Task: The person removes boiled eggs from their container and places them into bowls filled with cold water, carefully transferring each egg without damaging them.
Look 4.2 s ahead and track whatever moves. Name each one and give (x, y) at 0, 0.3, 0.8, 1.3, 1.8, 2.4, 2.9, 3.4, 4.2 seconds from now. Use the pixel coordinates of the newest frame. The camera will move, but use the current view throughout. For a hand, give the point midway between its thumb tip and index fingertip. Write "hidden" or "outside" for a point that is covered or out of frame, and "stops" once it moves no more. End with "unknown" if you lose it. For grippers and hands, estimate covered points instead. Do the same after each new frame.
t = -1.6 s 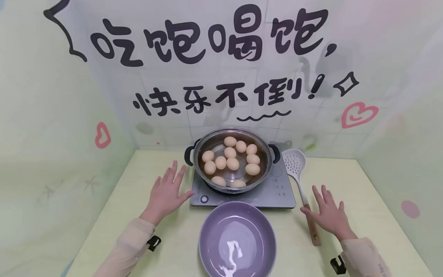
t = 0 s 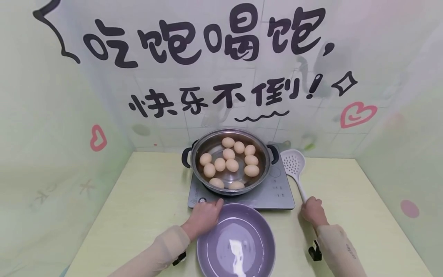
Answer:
white slotted spoon with wooden handle: (300, 189) (302, 187) (309, 187) (317, 185) (326, 175) (294, 152) (278, 145) (273, 145) (260, 155)
light brown egg: (228, 154) (228, 154) (228, 154) (228, 154) (228, 154) (228, 154) (228, 154) (228, 154) (223, 163)
right hand: (302, 205) (303, 205) (313, 208) (323, 207) (332, 195) (303, 165) (286, 153) (281, 151) (270, 161)

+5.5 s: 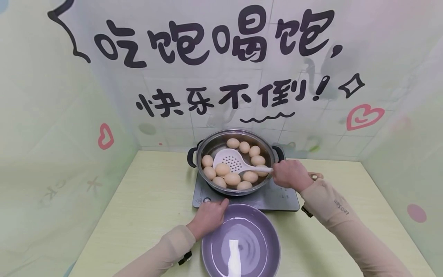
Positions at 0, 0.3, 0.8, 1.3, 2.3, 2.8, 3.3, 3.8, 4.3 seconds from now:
white slotted spoon with wooden handle: (263, 168) (266, 168) (278, 167) (301, 182) (310, 230) (302, 240) (298, 243) (298, 242) (298, 237)
light brown egg: (222, 169) (225, 163) (232, 159) (248, 167) (256, 212) (250, 229) (247, 239) (248, 244) (251, 269)
right hand: (270, 175) (274, 174) (289, 175) (317, 194) (333, 252) (321, 259) (315, 260) (315, 257) (311, 249)

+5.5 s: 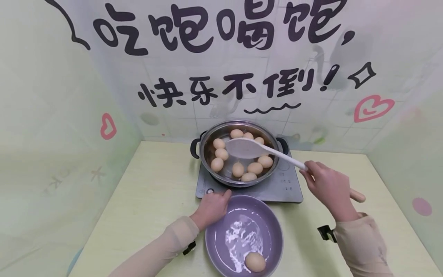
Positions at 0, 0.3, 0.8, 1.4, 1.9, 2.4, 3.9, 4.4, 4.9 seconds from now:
white slotted spoon with wooden handle: (285, 158) (281, 158) (277, 165) (271, 172) (270, 175) (272, 178) (292, 189) (306, 221) (300, 239)
light brown egg: (237, 169) (237, 169) (237, 169) (234, 176) (235, 176) (235, 175) (246, 176) (254, 205) (250, 225)
right hand: (298, 171) (292, 169) (285, 174) (282, 183) (282, 187) (283, 189) (306, 204) (320, 238) (314, 255)

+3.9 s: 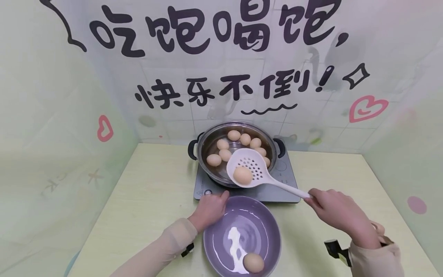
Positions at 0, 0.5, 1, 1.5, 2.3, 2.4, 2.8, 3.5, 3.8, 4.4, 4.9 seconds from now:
white slotted spoon with wooden handle: (289, 189) (303, 220) (298, 239) (291, 237) (290, 234) (290, 231) (294, 225) (290, 170) (288, 168) (284, 176) (277, 176)
light brown egg: (243, 175) (252, 204) (247, 225) (243, 231) (240, 247) (226, 252) stops
light brown egg: (248, 176) (248, 176) (248, 176) (248, 176) (248, 176) (248, 176) (248, 176) (248, 176) (248, 176) (241, 177) (234, 177)
right hand: (303, 203) (317, 237) (311, 254) (303, 251) (301, 244) (302, 242) (306, 236) (301, 184) (296, 178) (292, 184) (285, 185)

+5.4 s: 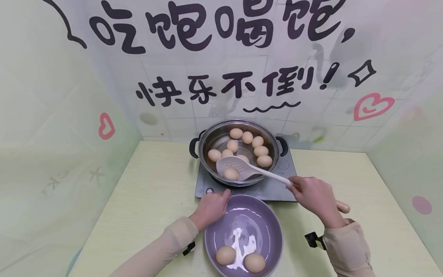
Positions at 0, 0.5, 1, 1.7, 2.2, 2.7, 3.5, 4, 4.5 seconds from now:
white slotted spoon with wooden handle: (275, 176) (272, 178) (273, 177) (287, 182) (305, 212) (306, 238) (300, 239) (300, 236) (300, 225)
light brown egg: (231, 174) (230, 172) (228, 171) (242, 168) (251, 193) (249, 221) (244, 237) (244, 246) (232, 231)
right hand: (284, 188) (280, 188) (284, 190) (301, 198) (321, 230) (321, 254) (312, 252) (312, 245) (315, 237)

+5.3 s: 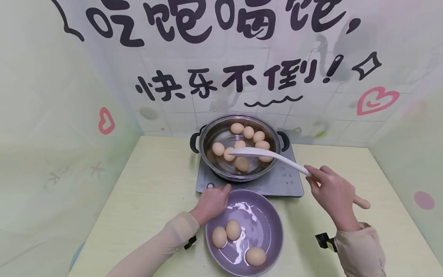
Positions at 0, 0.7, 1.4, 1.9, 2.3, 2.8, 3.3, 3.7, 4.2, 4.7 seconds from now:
white slotted spoon with wooden handle: (288, 162) (282, 168) (280, 172) (278, 174) (278, 174) (284, 175) (304, 191) (309, 222) (304, 236) (297, 233)
light brown egg: (242, 164) (242, 164) (241, 172) (236, 168) (235, 168) (239, 166) (254, 178) (255, 210) (253, 230) (248, 234)
right hand: (302, 172) (294, 177) (289, 180) (286, 185) (288, 189) (296, 188) (321, 208) (327, 239) (318, 248) (310, 244)

